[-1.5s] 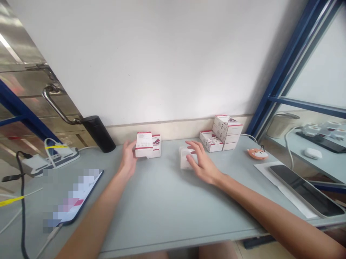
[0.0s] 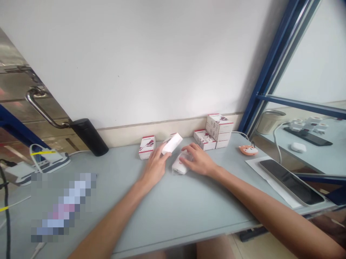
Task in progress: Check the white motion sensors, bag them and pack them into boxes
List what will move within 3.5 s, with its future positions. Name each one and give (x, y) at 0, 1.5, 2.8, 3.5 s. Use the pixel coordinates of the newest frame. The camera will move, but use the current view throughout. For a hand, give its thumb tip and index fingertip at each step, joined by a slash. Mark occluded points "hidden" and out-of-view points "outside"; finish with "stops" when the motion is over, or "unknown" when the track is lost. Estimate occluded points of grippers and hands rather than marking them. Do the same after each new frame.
white motion sensor: (181, 165) (172, 162) (169, 164) (168, 160)
clear plastic bag: (180, 164) (177, 161) (192, 136) (185, 142)
left hand: (165, 159)/(172, 156) (175, 173)/(172, 154) (174, 172)/(173, 158) (172, 168)/(171, 153)
right hand: (181, 158)/(181, 152) (186, 158)/(184, 153) (201, 138)/(200, 138) (185, 151)/(183, 153)

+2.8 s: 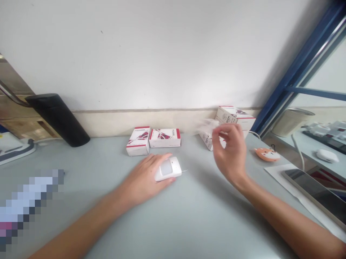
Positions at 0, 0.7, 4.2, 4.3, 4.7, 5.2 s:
white motion sensor: (167, 170) (165, 166) (165, 181) (165, 182) (162, 185) (162, 180)
clear plastic bag: (204, 129) (192, 137) stops
left hand: (171, 177)/(172, 158) (170, 172)/(170, 152) (158, 171)/(180, 167) (157, 171)/(180, 167) (156, 174)/(179, 172) (158, 171)/(176, 173)
right hand: (215, 134)/(213, 134) (190, 150)/(186, 153) unknown

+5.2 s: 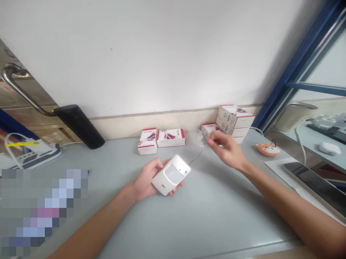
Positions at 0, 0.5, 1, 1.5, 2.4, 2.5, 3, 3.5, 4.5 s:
white motion sensor: (171, 175) (176, 173) (167, 162) (164, 160) (168, 167) (169, 168) (170, 169) (169, 168) (178, 167)
clear plastic bag: (196, 138) (196, 138) (196, 138) (192, 137) (197, 140) (197, 140) (192, 143) (190, 142) (183, 150)
left hand: (167, 167)/(183, 169) (170, 167)/(185, 163) (161, 158)/(174, 156) (158, 156)/(171, 150) (163, 159)/(178, 157) (164, 159)/(180, 156) (165, 158)/(182, 155) (164, 158)/(176, 155) (180, 163)/(176, 153)
right hand: (207, 140)/(213, 148) (192, 155)/(193, 156) (196, 151)/(193, 140) (211, 135)/(206, 130) (210, 134)/(208, 133) (210, 133)/(209, 133) (209, 138)/(207, 138) (205, 141)/(205, 136) (188, 157)/(181, 157)

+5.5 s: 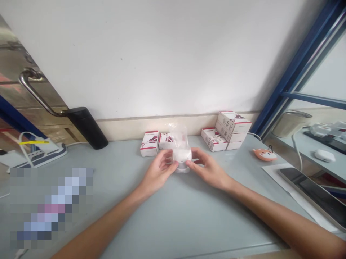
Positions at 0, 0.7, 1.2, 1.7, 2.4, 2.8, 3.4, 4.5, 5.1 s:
white motion sensor: (182, 158) (181, 159) (181, 158) (181, 158) (181, 160) (179, 162) (175, 155) (180, 169) (177, 167)
clear plastic bag: (180, 142) (183, 146) (182, 146) (182, 151) (181, 157) (180, 159) (175, 155) (184, 168) (179, 165)
left hand: (180, 161)/(177, 153) (179, 163)/(178, 152) (176, 160)/(177, 153) (181, 170)/(178, 153) (181, 169)/(180, 158) (184, 173)/(181, 163) (172, 153)/(175, 148) (176, 176)/(186, 158) (178, 176)/(183, 155)
right hand: (186, 162)/(182, 154) (186, 164)/(182, 156) (187, 163)/(183, 153) (185, 168)/(181, 160) (184, 176)/(181, 170) (183, 176)/(184, 172) (193, 153)/(192, 154) (194, 154)/(199, 163) (189, 160)/(185, 156)

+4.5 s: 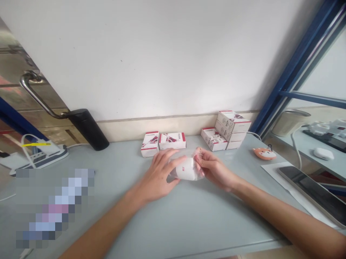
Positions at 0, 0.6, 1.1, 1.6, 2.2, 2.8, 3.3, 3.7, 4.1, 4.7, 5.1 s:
white and red cardboard box: (172, 140) (172, 140) (172, 140) (172, 140) (172, 140) (172, 140) (172, 140) (172, 140) (172, 140) (181, 137) (184, 138)
white motion sensor: (181, 169) (178, 167) (181, 167) (181, 162) (182, 171) (180, 167) (182, 159) (174, 173) (180, 171) (219, 123) (219, 123)
clear plastic bag: (185, 168) (181, 165) (182, 167) (182, 162) (181, 171) (180, 168) (182, 159) (174, 173) (180, 171) (216, 123) (216, 123)
left hand: (177, 176)/(187, 158) (179, 176)/(183, 155) (182, 177)/(184, 155) (177, 171)/(185, 157) (181, 163)/(186, 163) (174, 159)/(182, 156) (177, 158)/(175, 161) (167, 153)/(160, 177) (178, 145)/(178, 167) (187, 144)/(189, 139) (190, 143)/(190, 140)
right hand: (194, 154)/(200, 163) (190, 160)/(186, 156) (192, 157)/(195, 160) (191, 157)/(190, 154) (193, 153)/(195, 158) (193, 154)/(191, 155) (197, 149)/(195, 154) (186, 178)/(183, 159) (185, 190)/(176, 152) (212, 134)/(226, 113) (211, 134)/(226, 114)

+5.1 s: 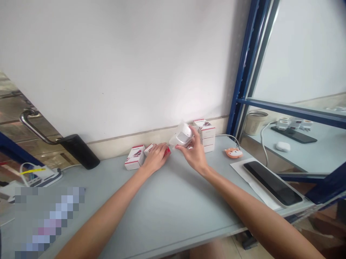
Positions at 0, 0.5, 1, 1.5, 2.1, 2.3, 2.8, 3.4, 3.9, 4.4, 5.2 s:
white and red cardboard box: (156, 151) (157, 151) (166, 162) (170, 170) (163, 171) (162, 172) (159, 183) (159, 180) (158, 175) (158, 170) (157, 170)
white motion sensor: (183, 135) (183, 135) (177, 142) (175, 149) (173, 154) (173, 153) (153, 149) (161, 152) hidden hidden hidden
clear plastic bag: (181, 136) (181, 136) (177, 142) (174, 149) (173, 153) (173, 153) (152, 150) (160, 150) hidden hidden hidden
left hand: (169, 153)/(170, 150) (162, 157)/(169, 151) (163, 158)/(160, 149) (153, 154)/(153, 151) (144, 156)/(154, 158) (152, 159)/(160, 160) (153, 162)/(157, 160) (152, 161)/(151, 162) (147, 160)/(146, 160) (152, 158)/(156, 147) (152, 156)/(150, 143)
right hand: (177, 145)/(189, 127) (177, 146)/(189, 127) (174, 146)/(188, 132) (167, 161)/(188, 139) (165, 166)/(184, 145) (165, 165)/(185, 143) (150, 162)/(164, 130) (162, 165)/(161, 141) (160, 163)/(156, 159) (159, 161)/(154, 154) (162, 161)/(157, 160)

